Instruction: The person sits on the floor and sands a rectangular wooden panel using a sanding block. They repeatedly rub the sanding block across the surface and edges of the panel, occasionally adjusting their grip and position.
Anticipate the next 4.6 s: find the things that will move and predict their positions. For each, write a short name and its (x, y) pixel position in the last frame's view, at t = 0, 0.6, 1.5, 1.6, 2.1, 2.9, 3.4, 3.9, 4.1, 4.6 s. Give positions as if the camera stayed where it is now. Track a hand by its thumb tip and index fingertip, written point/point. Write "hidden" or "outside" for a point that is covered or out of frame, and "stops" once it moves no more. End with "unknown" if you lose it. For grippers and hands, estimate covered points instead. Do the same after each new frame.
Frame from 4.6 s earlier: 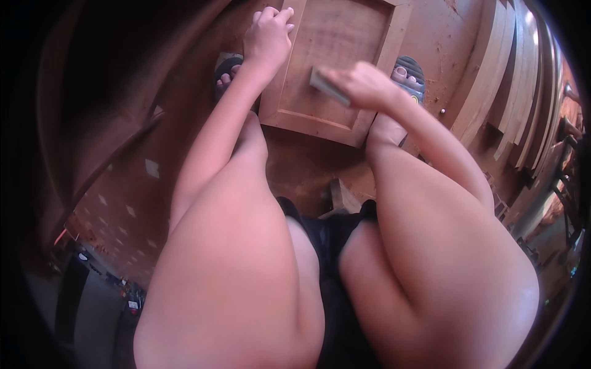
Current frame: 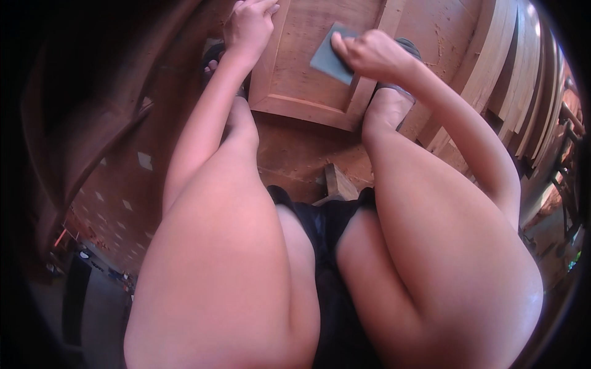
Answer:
flat grey rectangular sanding pad: (336, 54) (340, 47) (317, 32) outside (329, 35) (332, 41) (334, 45) (326, 40) (331, 9) (339, 18)
left hand: (272, 8)/outside (276, 10)/outside (301, 27)/(314, 19) (293, 1)/outside (309, 31)/(324, 24) (298, 41)/(321, 39) (310, 39)/(325, 34) (303, 37)/(321, 31) (306, 11)/(326, 2) (314, 14)/(329, 10)
right hand: (348, 49)/(343, 38) (350, 48)/(339, 31) (335, 25)/(333, 21) outside (337, 29)/(328, 22) (338, 38)/(334, 32) (341, 37)/(332, 30) (335, 39)/(328, 26) (338, 14)/(335, 4) (341, 24)/(335, 11)

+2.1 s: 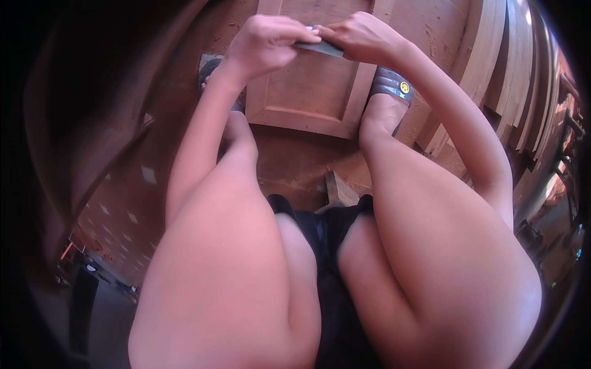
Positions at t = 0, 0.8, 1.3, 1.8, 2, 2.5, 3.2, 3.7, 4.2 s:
flat grey rectangular sanding pad: (320, 44) (324, 51) (326, 54) (318, 50) (321, 18) (329, 27) (329, 10) (335, 44) (326, 28)
left hand: (300, 42)/(315, 35) (290, 53)/(313, 50) (302, 51)/(316, 45) (295, 49)/(313, 42) (296, 22)/(316, 12) (304, 25)/(318, 20) (306, 7)/(317, 0) (321, 29)/(332, 20) (304, 31)/(325, 25)
right hand: (329, 37)/(320, 32) (330, 47)/(326, 41) (333, 46)/(324, 39) (328, 48)/(320, 35) (328, 23)/(325, 13) (333, 33)/(326, 20) (336, 11)/outside (319, 54)/(324, 51) (340, 33)/(338, 30)

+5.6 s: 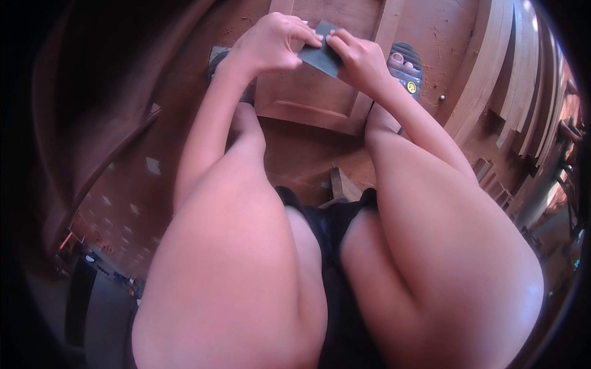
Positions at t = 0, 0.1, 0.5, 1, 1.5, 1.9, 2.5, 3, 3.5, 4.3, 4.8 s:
flat grey rectangular sanding pad: (323, 50) (320, 69) (320, 8) (323, 57) (326, 48) (335, 9) (353, 11) (320, 83) (354, 19) (386, 5) (349, 7)
left hand: (295, 50)/(317, 41) (293, 66)/(306, 60) (298, 33)/(311, 20) (320, 60)/(318, 55) (312, 71)/(320, 59) (308, 26)/(318, 19) (258, 4)/outside (287, 26)/(306, 27) (287, 24)/(304, 23) (281, 20)/(296, 16) (276, 16)/(289, 10)
right hand: (333, 56)/(331, 47) (321, 80)/(319, 73) (330, 11)/outside (329, 67)/(322, 62) (340, 55)/(327, 35) (346, 16)/outside (350, 16)/(345, 11) (319, 87)/(326, 84) (344, 23)/(348, 27) outside outside

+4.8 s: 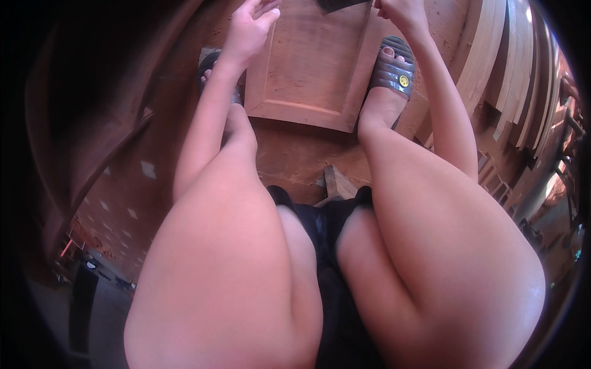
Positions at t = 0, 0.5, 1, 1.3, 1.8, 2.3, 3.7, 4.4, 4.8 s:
flat grey rectangular sanding pad: (342, 4) (340, 1) (328, 3) (321, 4) (313, 46) (326, 15) (304, 52) (319, 68) (320, 73)
left hand: (267, 14)/(280, 8) (259, 12)/(270, 4) (259, 11)/(268, 3) (260, 9)/(269, 1) (257, 11)/(264, 3) (264, 10)/(270, 2) (275, 16)/(278, 7) (280, 16)/(282, 7) (290, 22)/(290, 11)
right hand: outside outside outside outside (330, 36)/(343, 41) (349, 2)/(352, 3) (316, 39)/(324, 39) (320, 51)/(324, 44) (330, 58)/(337, 51)

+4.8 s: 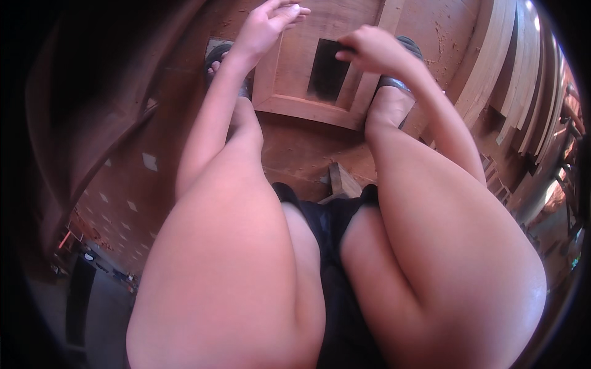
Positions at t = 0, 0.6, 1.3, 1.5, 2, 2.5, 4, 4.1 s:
flat grey rectangular sanding pad: (330, 69) (339, 62) (343, 6) (329, 15) (338, 73) (320, 23) (322, 86) (336, 84)
left hand: (302, 16)/(302, 5) (333, 58)/(332, 54) (340, 13)/outside (333, 20)/(347, 4) (336, 86)/(333, 82) (315, 19)/(333, 5) (317, 75)/(342, 69) (318, 76)/(344, 71)
right hand: (340, 55)/(347, 48) (349, 51)/(355, 46) (357, 12)/(364, 7) (337, 30)/(349, 22) (344, 81)/(359, 75) (322, 43)/(329, 27) (498, 241)/(512, 188) (475, 314)/(500, 271)

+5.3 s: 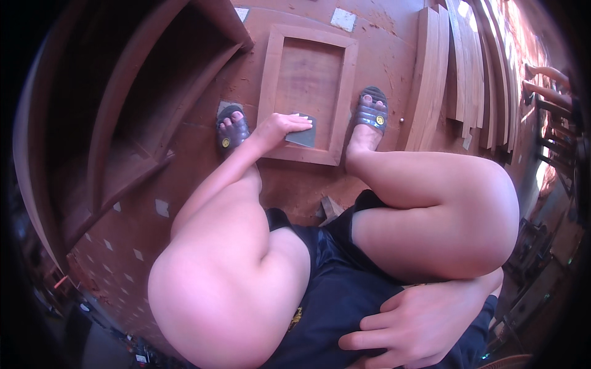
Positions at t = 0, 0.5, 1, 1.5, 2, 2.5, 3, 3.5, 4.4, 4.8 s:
flat grey rectangular sanding pad: (301, 131) (304, 128) (304, 108) (315, 65) (315, 64) (348, 80) (330, 85) (324, 77) (328, 110) (333, 60)
left hand: (295, 133)/(311, 125) (294, 129)/(312, 122) (305, 114)/(316, 107) (300, 67)/(307, 59) (315, 89)/(316, 66) (314, 89)/(313, 63) (279, 79)/(280, 57) (275, 81)/(279, 57) (269, 85)/(275, 57) (268, 86)/(276, 56)
right hand: outside outside/(376, 363) (483, 126)/(474, 72) (315, 69)/(301, 53) (331, 67)/(308, 57) (363, 89)/(343, 71) (342, 98)/(330, 78) (335, 84)/(329, 71) (335, 115)/(332, 107) (326, 68)/(331, 66)

